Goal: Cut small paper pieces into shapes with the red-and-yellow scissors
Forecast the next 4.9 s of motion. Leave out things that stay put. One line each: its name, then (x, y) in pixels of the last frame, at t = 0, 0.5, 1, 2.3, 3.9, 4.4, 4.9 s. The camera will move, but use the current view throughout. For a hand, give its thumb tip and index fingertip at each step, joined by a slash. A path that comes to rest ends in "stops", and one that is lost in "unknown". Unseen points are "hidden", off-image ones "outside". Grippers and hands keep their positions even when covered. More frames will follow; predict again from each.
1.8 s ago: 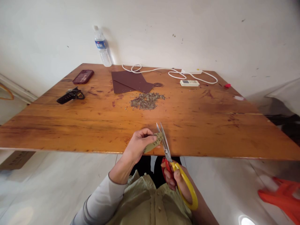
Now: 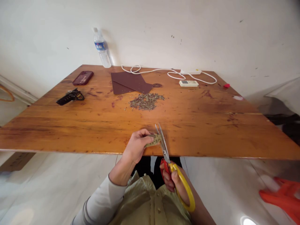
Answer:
left hand: (158, 139)/(150, 139) (157, 140)/(150, 139) (157, 139)/(150, 138) (157, 139)/(150, 139) (157, 132)/(149, 137) stops
right hand: (172, 168)/(160, 171) (175, 169)/(162, 169) (175, 170)/(162, 169) (176, 173)/(163, 175) (171, 164)/(159, 172) (170, 162)/(161, 172) unknown

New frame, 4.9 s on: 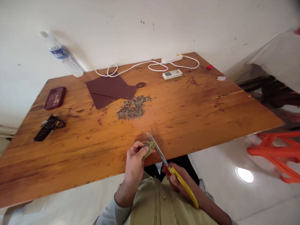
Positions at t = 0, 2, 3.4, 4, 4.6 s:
red-and-yellow scissors: hidden (170, 167) hidden (174, 171) (176, 169)
small olive printed paper piece: (150, 149) (150, 151) (152, 153) (153, 155) (153, 156)
left hand: (152, 146)/(146, 151) (152, 149)/(146, 153) (154, 151)/(148, 153) (154, 154)/(150, 156) (154, 154)/(151, 154)

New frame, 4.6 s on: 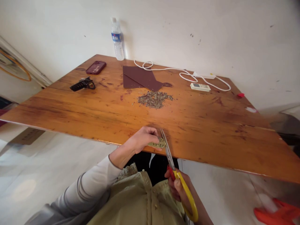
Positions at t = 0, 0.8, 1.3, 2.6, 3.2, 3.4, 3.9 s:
left hand: (160, 142)/(157, 141) (162, 145)/(158, 141) (163, 145)/(158, 141) (164, 145)/(159, 142) (164, 146)/(159, 142) stops
right hand: (176, 176)/(164, 178) (179, 175)/(167, 177) (180, 177)/(168, 176) (183, 178)/(167, 176) (180, 179)/(170, 183) (182, 179)/(168, 178) (180, 180)/(172, 180)

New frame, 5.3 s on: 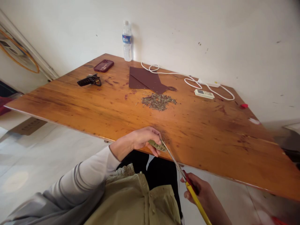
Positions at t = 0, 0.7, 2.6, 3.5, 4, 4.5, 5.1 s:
red-and-yellow scissors: (185, 178) (181, 176) (164, 165) (161, 166) (161, 165) stops
small olive printed paper piece: (158, 146) (161, 141) (160, 138) (160, 140) stops
left hand: (161, 145)/(159, 144) (165, 141)/(159, 138) (163, 136)/(156, 139) stops
right hand: (182, 191)/(184, 190) (184, 185)/(171, 183) (167, 178)/(149, 169) (150, 186)/(146, 171) (151, 180)/(149, 168) (150, 175)/(147, 168) (153, 174)/(150, 164)

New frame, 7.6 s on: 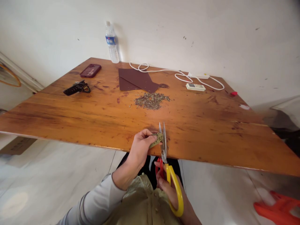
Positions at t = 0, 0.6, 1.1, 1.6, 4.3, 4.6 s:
red-and-yellow scissors: (165, 162) (166, 163) (167, 165) (168, 165) hidden (171, 164)
right hand: (154, 175)/(152, 164) (157, 177)/(154, 165) (159, 177)/(154, 169) (162, 178)/(157, 168) unknown

